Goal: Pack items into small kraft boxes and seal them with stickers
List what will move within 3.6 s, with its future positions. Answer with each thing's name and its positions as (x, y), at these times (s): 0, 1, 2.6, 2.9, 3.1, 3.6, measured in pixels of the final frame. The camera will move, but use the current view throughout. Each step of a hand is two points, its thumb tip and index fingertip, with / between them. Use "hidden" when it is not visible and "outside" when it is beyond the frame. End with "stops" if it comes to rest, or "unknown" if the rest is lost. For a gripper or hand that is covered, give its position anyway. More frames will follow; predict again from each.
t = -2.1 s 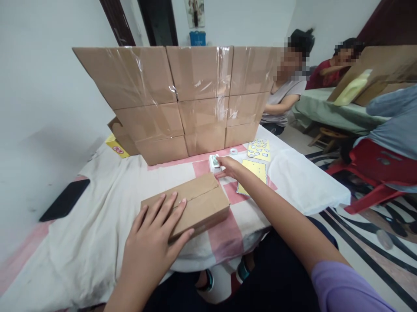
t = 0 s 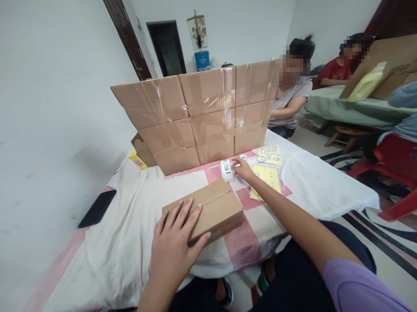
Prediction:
right hand: (233, 167)/(231, 161) (232, 162)/(233, 157) (229, 173)/(226, 172) (229, 176)/(227, 177) stops

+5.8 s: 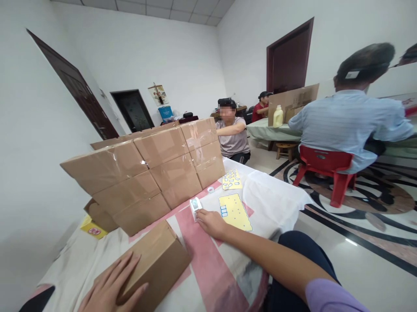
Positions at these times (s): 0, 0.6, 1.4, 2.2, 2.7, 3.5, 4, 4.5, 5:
small kraft box: (149, 267) (142, 263) (124, 275) stops
left hand: (139, 281)/(137, 256) (157, 258)/(154, 239) (200, 232)/(203, 234) (196, 229)/(196, 229) (195, 219)/(190, 219) (194, 223)/(191, 222) (194, 223)/(191, 222) (194, 222)/(191, 222) (198, 216)/(201, 221)

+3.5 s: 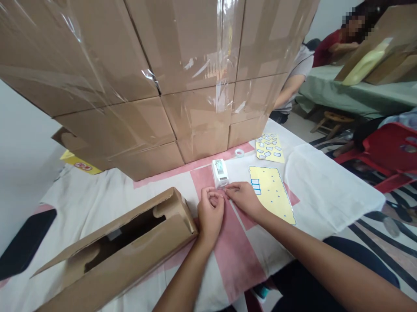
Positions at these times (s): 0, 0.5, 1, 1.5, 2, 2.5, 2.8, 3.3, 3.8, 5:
small kraft box: (121, 253) (121, 253) (121, 253) (121, 253) (121, 253) (121, 253) (121, 253) (121, 253) (151, 253) (144, 243)
left hand: (219, 196)/(216, 192) (220, 196)/(216, 193) (221, 196)/(216, 193) (226, 189)/(228, 194) (226, 193)/(227, 201) (227, 194)/(228, 200) (230, 200)/(230, 203) (237, 232)/(236, 244) (121, 256)/(121, 221) (142, 258)/(144, 228)
right hand: (227, 191)/(223, 191) (230, 193)/(230, 197) (227, 193)/(232, 196) (228, 190)/(232, 197) (230, 184)/(220, 175) (230, 190)/(227, 185) (234, 205)/(229, 195) (244, 224)/(244, 231) (240, 265)/(230, 267) (167, 216)/(173, 179)

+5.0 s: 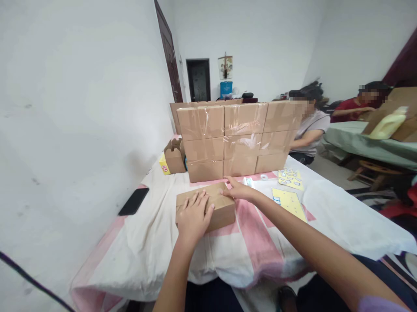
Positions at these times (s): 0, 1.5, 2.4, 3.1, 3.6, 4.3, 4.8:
yellow sticker sheet with few labels: (289, 205) (292, 210) (293, 209) (296, 213) (296, 220) (296, 217) (299, 209)
blue-bordered label sticker: hidden (288, 198) (288, 198) (281, 204) (279, 207) (277, 201) (271, 200)
left hand: (211, 205)/(210, 195) (278, 224)/(276, 212) (280, 203)/(271, 197) (282, 204)/(278, 198) (285, 207)/(280, 192) (279, 205)/(277, 193) (274, 202)/(276, 203)
right hand: (221, 193)/(223, 177) (296, 208)/(301, 205) (303, 208)/(295, 201) (295, 205)/(289, 200) (292, 208)/(284, 200) (292, 207)/(285, 200) (300, 201)/(295, 198)

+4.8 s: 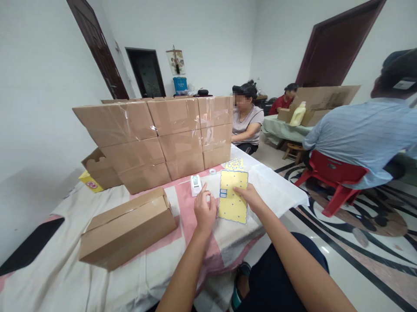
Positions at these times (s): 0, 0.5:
right hand: (233, 188)/(231, 186) (229, 185)/(228, 175)

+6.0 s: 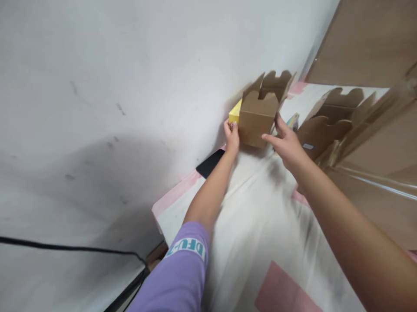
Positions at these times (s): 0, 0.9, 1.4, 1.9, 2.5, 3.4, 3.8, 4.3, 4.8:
yellow snack box: (236, 112) (349, 228) hidden hidden hidden hidden hidden hidden hidden

